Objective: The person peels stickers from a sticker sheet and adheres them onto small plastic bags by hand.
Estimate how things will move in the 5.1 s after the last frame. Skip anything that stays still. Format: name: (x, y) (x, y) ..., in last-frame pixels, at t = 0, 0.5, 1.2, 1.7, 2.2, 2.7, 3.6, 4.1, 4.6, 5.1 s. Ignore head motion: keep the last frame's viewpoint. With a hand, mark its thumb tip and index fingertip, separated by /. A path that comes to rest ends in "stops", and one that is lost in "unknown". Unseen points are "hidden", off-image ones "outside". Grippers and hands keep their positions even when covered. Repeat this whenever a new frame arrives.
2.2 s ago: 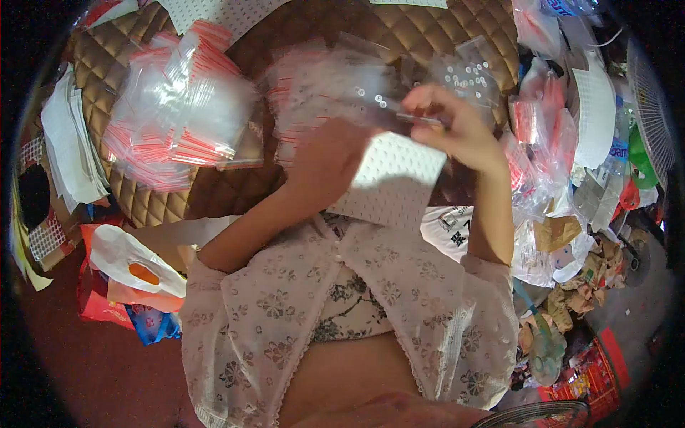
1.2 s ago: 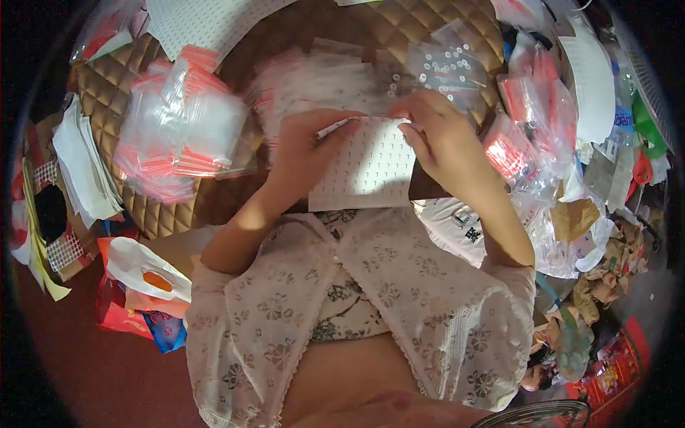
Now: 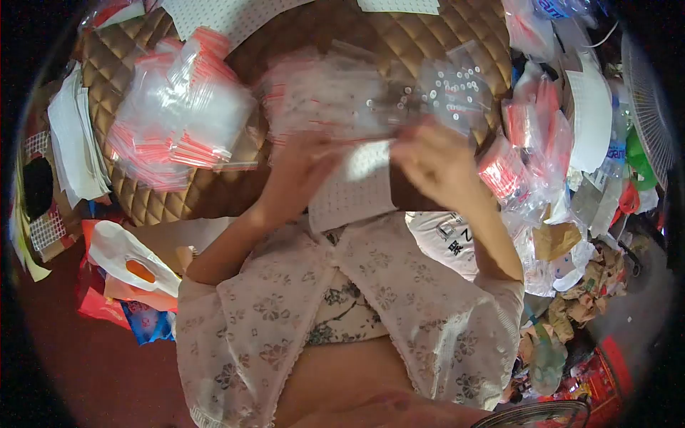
white numbered sticker sheet: (353, 185) (390, 190) (388, 187) (394, 189) (392, 179) (384, 170) (366, 179) (396, 180) (397, 171) (402, 165)
left hand: (329, 151)/(332, 133) (373, 163)/(389, 140) (372, 163)/(385, 140) (379, 159)/(389, 138) (370, 157)/(387, 131) (370, 158)/(377, 137) (363, 150)/(359, 141) (375, 154)/(390, 133) (375, 153)/(390, 131) (386, 149)/(406, 130)
right hand: (404, 160)/(396, 147) (396, 108)/(396, 85) (409, 101)/(419, 69) (392, 93)/(394, 77) (407, 85)/(413, 74) (401, 117)/(407, 101) (397, 116)/(397, 103) (389, 93)/(384, 70) (412, 100)/(422, 74) (403, 91)/(407, 68)

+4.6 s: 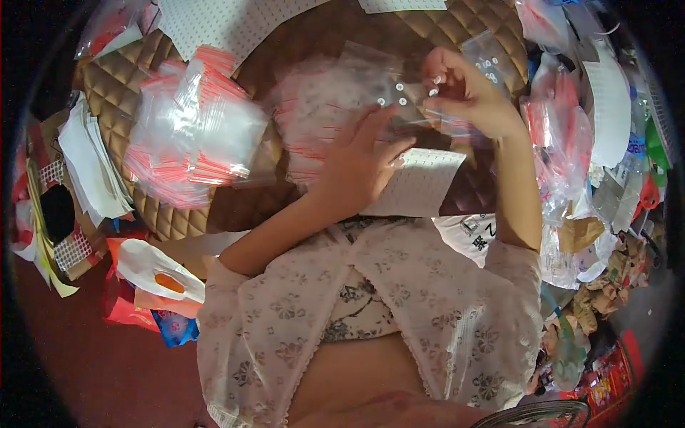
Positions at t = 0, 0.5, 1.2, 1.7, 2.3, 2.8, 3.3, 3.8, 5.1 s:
white numbered sticker sheet: (414, 182) (418, 178) (416, 188) (417, 182) (416, 191) (400, 188) (407, 196) (433, 154) (394, 201)
left hand: (392, 164)/(406, 141) (402, 162)/(421, 142) (401, 168)/(416, 147) (399, 167)/(417, 153) (402, 180)/(415, 159) (376, 172)/(388, 150) (390, 177)/(403, 151) (421, 115)/(416, 105) (373, 178)/(373, 164)
right hand: (425, 110)/(435, 81) (416, 99)/(419, 74) (415, 91)/(413, 74) (414, 121)/(420, 91) (425, 87)/(438, 67) (441, 78)/(464, 60) (446, 80)/(443, 60) (443, 82)/(431, 62) (393, 121)/(391, 98)

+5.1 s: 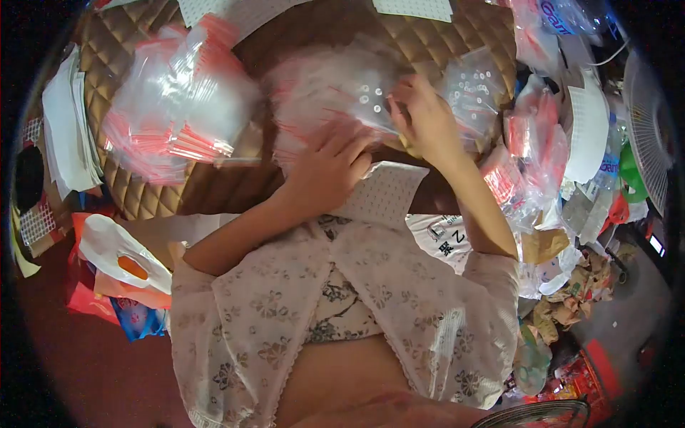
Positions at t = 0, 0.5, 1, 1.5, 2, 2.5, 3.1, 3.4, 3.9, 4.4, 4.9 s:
white numbered sticker sheet: (380, 193) (375, 179) (384, 175) (401, 185) (399, 183) (396, 183) (394, 183) (392, 190) (379, 188) (379, 183) (396, 166)
left hand: (362, 168)/(363, 154) (358, 148)/(368, 132) (353, 150)/(381, 126) (385, 154)/(406, 134) (379, 156)/(394, 135) (375, 157)/(393, 136) (379, 156)/(390, 136) (381, 152)/(379, 152) (368, 145)/(373, 143) (358, 149)/(363, 147) (376, 139)/(385, 120)
right hand: (389, 115)/(393, 92) (403, 94)/(429, 68) (445, 84)/(447, 57) (416, 99)/(433, 61) (429, 104)/(443, 79) (437, 89)/(444, 73) (402, 100)/(406, 94) (406, 147)/(407, 127) (382, 148)/(392, 134) (392, 115)/(399, 112) (410, 65)/(414, 53)

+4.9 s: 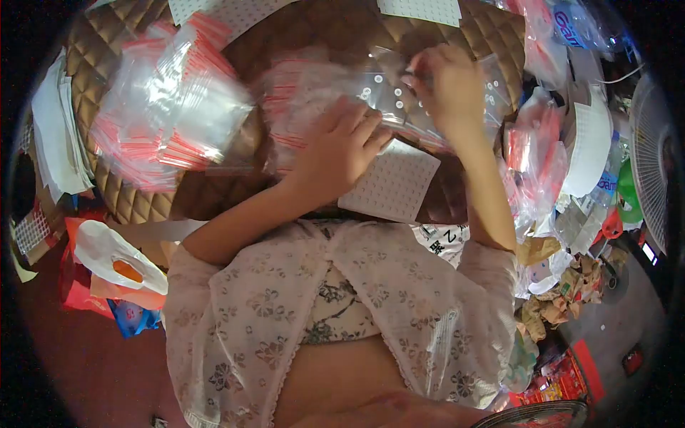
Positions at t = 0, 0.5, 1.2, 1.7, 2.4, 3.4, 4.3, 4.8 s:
white numbered sticker sheet: (391, 181) (392, 190) (381, 207) (376, 194) (367, 191) (379, 201) stops
left hand: (372, 152)/(382, 132) (373, 173)/(395, 152) (371, 174)/(375, 161) (379, 154)/(385, 141) (365, 147)/(371, 137) (367, 174)/(379, 149) (364, 179)/(376, 155) (364, 181)/(373, 156)
right hand: (412, 73)/(418, 61) (405, 106)/(415, 90) (421, 179)/(418, 161) (429, 167)/(429, 152) (414, 165)/(414, 143) (400, 101)/(404, 74) (384, 115)/(390, 98) (396, 105)/(418, 74)

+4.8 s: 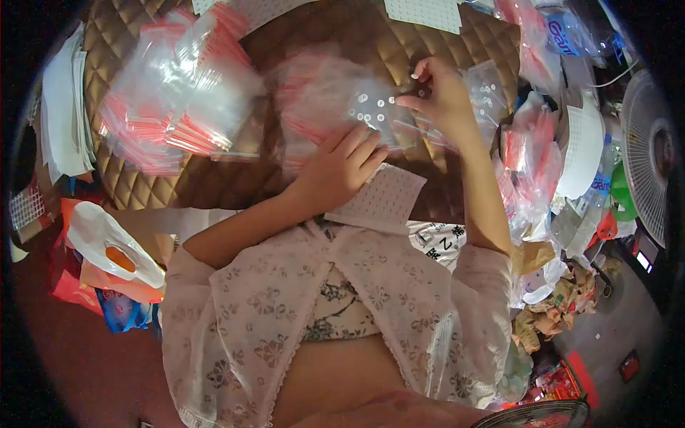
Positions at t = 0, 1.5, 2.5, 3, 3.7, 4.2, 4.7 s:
white numbered sticker sheet: (380, 198) (380, 186) (357, 183) (360, 186) (357, 186) (345, 195) (379, 198)
left hand: (368, 173)/(378, 149) (358, 169)/(375, 147) (357, 139)/(334, 160) (361, 144)/(338, 158) (356, 141)/(337, 156) (341, 148)/(335, 171) (367, 171)/(379, 151)
right hand: (400, 103)/(421, 74) (403, 121)/(414, 106) (385, 150)/(381, 133) (381, 148)/(382, 137) (380, 149)/(378, 136) (368, 179)/(364, 175) (396, 99)/(401, 84)

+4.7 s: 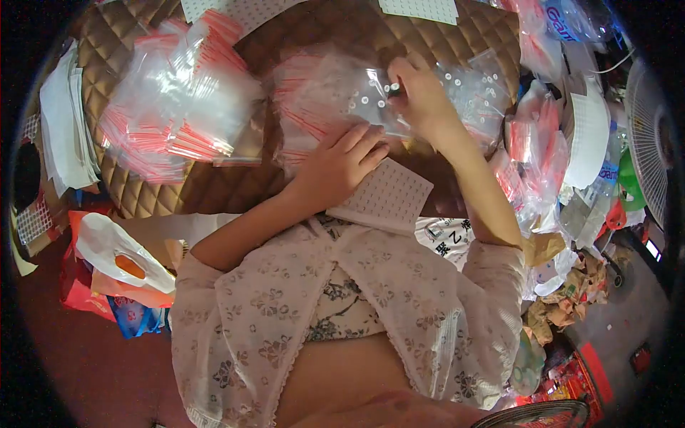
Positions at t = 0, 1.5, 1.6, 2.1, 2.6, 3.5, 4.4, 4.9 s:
white numbered sticker sheet: (383, 196) (380, 194) (378, 193) (372, 175) (376, 170) (371, 176) (390, 209) (383, 200)
left hand: (370, 169)/(382, 149) (362, 167)/(373, 145) (361, 165)/(374, 145) (348, 140)/(365, 123) (352, 135)/(363, 123) (345, 147)/(366, 129) (361, 159)/(370, 148) (366, 160)/(370, 151)
right hand: (396, 94)/(399, 79) (376, 96)/(376, 94) (378, 98)/(376, 96) (382, 101)/(379, 100) (384, 104)/(389, 100) (410, 121)/(402, 100) (389, 162)/(392, 149) (404, 104)/(416, 83)

